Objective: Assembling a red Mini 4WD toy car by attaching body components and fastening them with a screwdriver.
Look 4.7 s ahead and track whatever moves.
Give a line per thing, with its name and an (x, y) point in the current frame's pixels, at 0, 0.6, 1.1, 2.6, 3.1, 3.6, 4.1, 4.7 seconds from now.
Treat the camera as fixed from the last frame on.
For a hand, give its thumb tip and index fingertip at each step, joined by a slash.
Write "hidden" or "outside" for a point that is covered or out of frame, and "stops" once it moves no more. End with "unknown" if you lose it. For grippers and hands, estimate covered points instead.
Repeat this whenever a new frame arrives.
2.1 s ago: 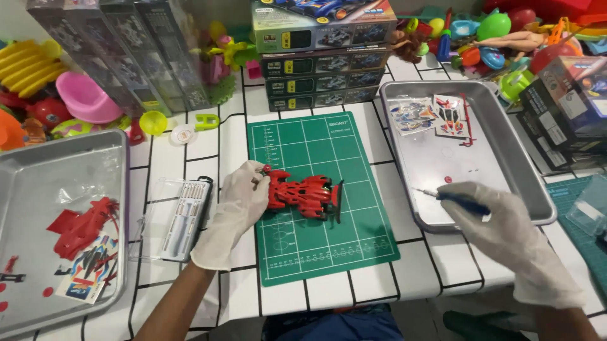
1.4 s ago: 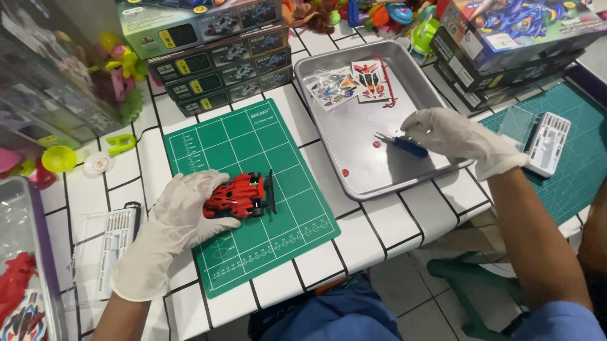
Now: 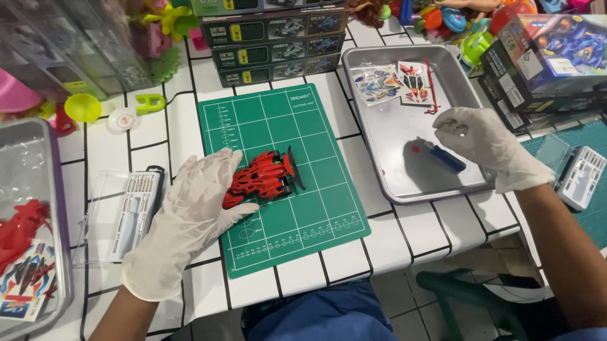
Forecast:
small red guide roller: (383, 172) (383, 172) (383, 172) (400, 172) (386, 217) (386, 220) (330, 182) (317, 175)
left hand: (259, 205)/(238, 155) (338, 281)/(339, 274) (304, 245)/(296, 224) (415, 173)/(410, 169) (393, 216)/(389, 221) (382, 227)/(382, 223) (336, 188)/(330, 182) (315, 179)/(315, 178)
right hand: (435, 139)/(434, 129) (342, 280)/(354, 273) (415, 158)/(418, 157) (428, 183)/(456, 184) (382, 222)/(426, 236) (382, 225)/(423, 240) (329, 188)/(350, 174) (316, 179)/(334, 166)

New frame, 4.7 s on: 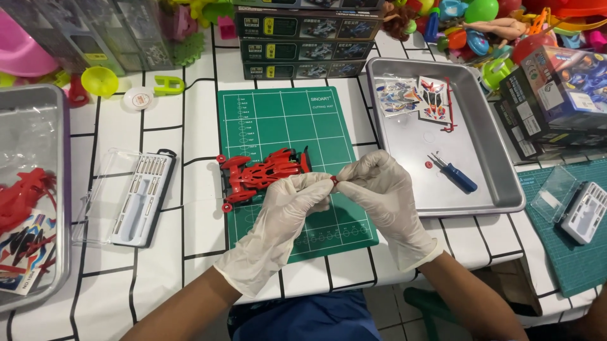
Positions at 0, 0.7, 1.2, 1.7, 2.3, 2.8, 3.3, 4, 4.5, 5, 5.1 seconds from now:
blue-handled cutters: (454, 174) (454, 174) (454, 174) (454, 174) (454, 174) (453, 175) (311, 149) (23, 233) (15, 231) stops
small red guide roller: (335, 180) (335, 186) (333, 196) (337, 207) (335, 211) (297, 256) (270, 298) (173, 319) (252, 220) (299, 196) (304, 194)
left hand: (335, 184)/(333, 182) (340, 191)/(333, 186) (336, 198)/(333, 199) (342, 207)/(338, 210) (333, 215)/(332, 216) (293, 255)/(294, 262) (268, 296)/(265, 308) (174, 316)/(170, 331) (247, 220)/(242, 236) (303, 194)/(299, 204) (303, 194)/(299, 204)
right hand: (336, 184)/(356, 173) (334, 185)/(355, 171) (337, 198)/(353, 183) (335, 211)/(355, 199) (333, 219)/(353, 209) (466, 193)/(469, 190) (334, 164)/(324, 150) (47, 205)/(43, 205) (271, 228)/(256, 214) (309, 198)/(296, 193) (310, 195)/(300, 190)

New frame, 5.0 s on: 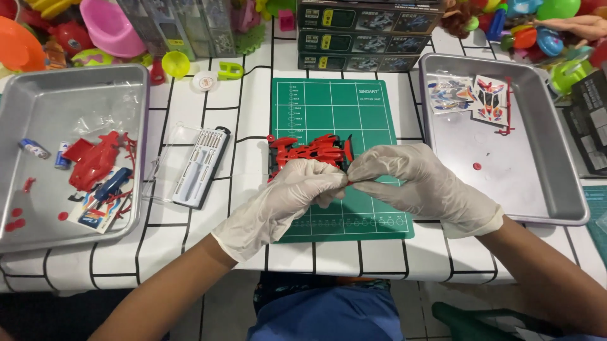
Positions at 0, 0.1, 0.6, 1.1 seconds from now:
small red guide roller: (347, 182) (352, 180) (367, 172) (368, 158)
left hand: (349, 182)/(344, 191) (350, 182)/(345, 191) (364, 175)/(361, 186) (333, 172)/(318, 146)
right hand: (356, 184)/(346, 178) (357, 183)/(349, 176) (367, 180)/(365, 171) (368, 166)/(371, 162)

